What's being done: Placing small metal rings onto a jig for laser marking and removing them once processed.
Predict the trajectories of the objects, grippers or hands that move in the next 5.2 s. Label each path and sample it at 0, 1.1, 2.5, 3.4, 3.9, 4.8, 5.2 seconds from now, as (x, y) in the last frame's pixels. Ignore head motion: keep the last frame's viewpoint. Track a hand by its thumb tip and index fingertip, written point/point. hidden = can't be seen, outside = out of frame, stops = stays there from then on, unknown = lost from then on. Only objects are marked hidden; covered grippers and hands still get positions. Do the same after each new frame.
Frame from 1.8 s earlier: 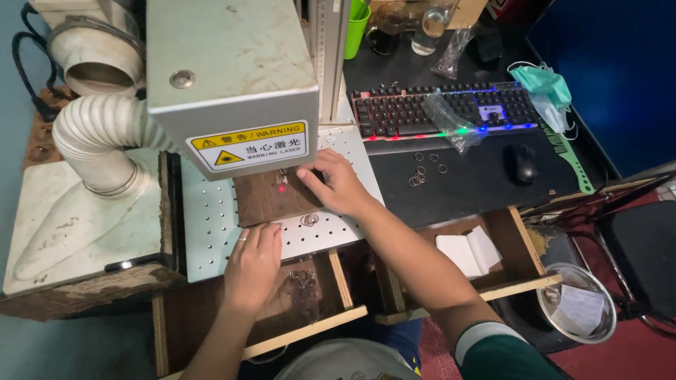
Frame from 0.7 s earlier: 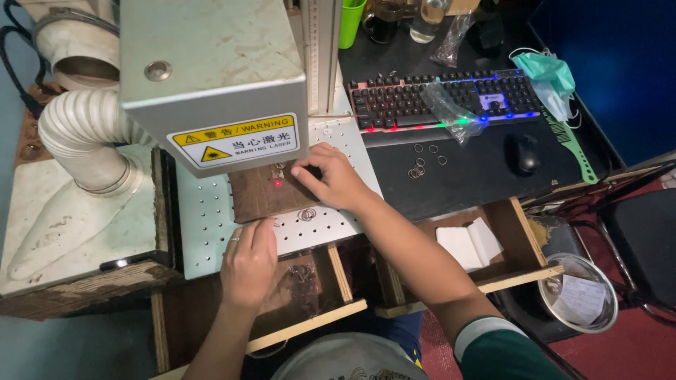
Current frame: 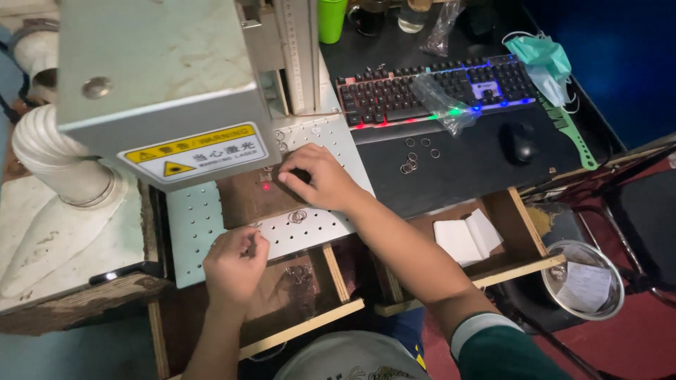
small metal ring: (251, 243) (276, 202) (259, 189) (267, 180) stops
left hand: (255, 234)/(254, 236) (270, 201)/(275, 194) (252, 205)/(252, 202) (260, 185)/(261, 180) (260, 184)/(259, 179) (248, 226)/(219, 194) (248, 227)/(219, 193)
right hand: (278, 179)/(280, 176) (271, 216)/(272, 203) (269, 193)/(265, 191) (276, 179)/(270, 176) (276, 178)/(273, 173) (305, 209)/(294, 165) (305, 210)/(294, 167)

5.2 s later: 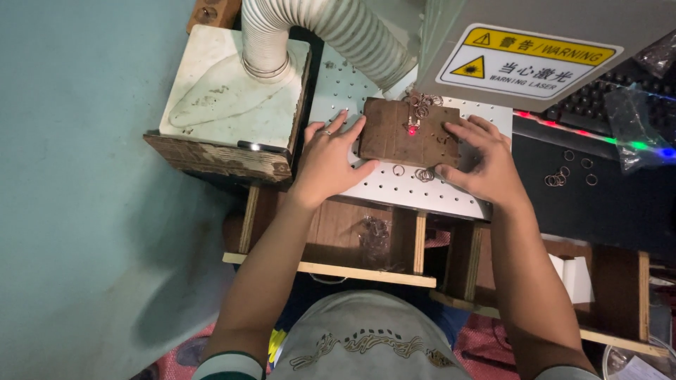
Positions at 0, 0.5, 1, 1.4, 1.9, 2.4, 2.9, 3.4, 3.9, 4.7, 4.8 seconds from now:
small metal ring: (413, 129) (413, 129) (413, 129) (413, 129) (421, 107) hidden hidden hidden hidden hidden hidden
small metal ring: (398, 170) (398, 170) (398, 170) (398, 170) (397, 169) (408, 156) (412, 127) stops
left hand: (377, 165)/(364, 120) (377, 164)/(364, 120) (375, 167)/(362, 119) (391, 177)/(392, 173) (394, 181)/(388, 184) (402, 149)/(408, 150) (407, 133)/(401, 129) (399, 131)/(400, 126) (403, 130)/(405, 125) (385, 169)/(362, 114) (383, 166)/(362, 117)
right hand: (439, 175)/(448, 126) (438, 175)/(448, 126) (442, 173)/(451, 125) (449, 127)/(447, 106) (426, 111)/(429, 106) (405, 163)/(405, 138) (419, 125)/(421, 121) (427, 133)/(426, 126) (421, 130)/(422, 125) (431, 176)/(451, 124) (434, 175)/(451, 124)

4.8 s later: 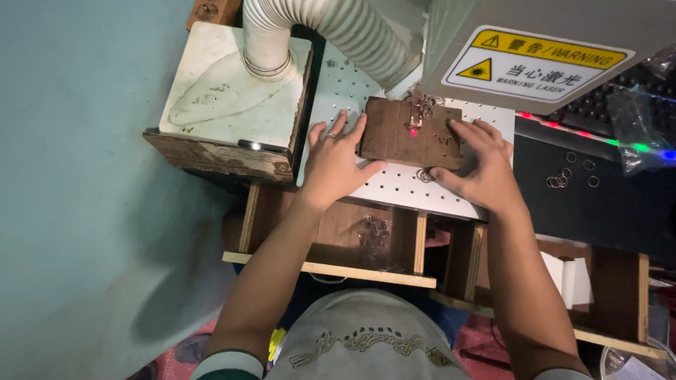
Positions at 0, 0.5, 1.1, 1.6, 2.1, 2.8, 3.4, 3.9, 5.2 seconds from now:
small metal ring: (414, 130) (414, 130) (414, 130) (414, 130) (414, 130) (414, 130) (442, 102) hidden hidden
small metal ring: hidden hidden hidden hidden hidden hidden (430, 175) (409, 172) (415, 129)
left hand: (384, 166)/(363, 117) (383, 166)/(364, 119) (383, 164)/(363, 118) (383, 165)/(363, 119) (382, 166)/(362, 118) (386, 171)/(358, 111) (424, 185)/(422, 184) (406, 173)/(413, 174) (405, 130)/(407, 125)
right hand: (435, 176)/(452, 125) (433, 175)/(451, 125) (433, 175)/(451, 125) (434, 176)/(451, 126) (434, 177)/(453, 124) (432, 129)/(427, 108) (449, 109)/(447, 109) (445, 123)/(448, 116) (425, 131)/(421, 126)

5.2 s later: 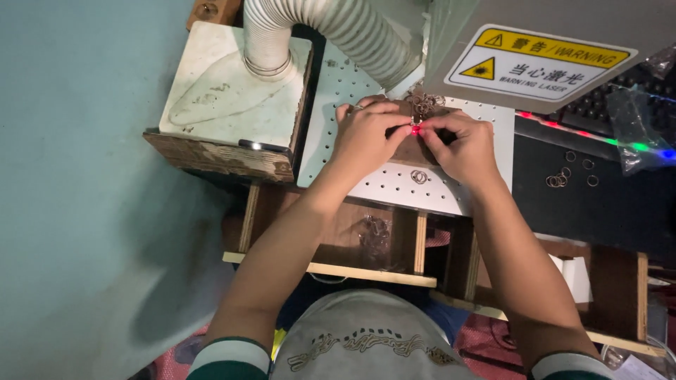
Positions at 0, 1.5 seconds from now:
left hand: (405, 129)/(408, 124) (386, 161)/(367, 111)
right hand: (426, 130)/(422, 125) (431, 174)/(448, 129)

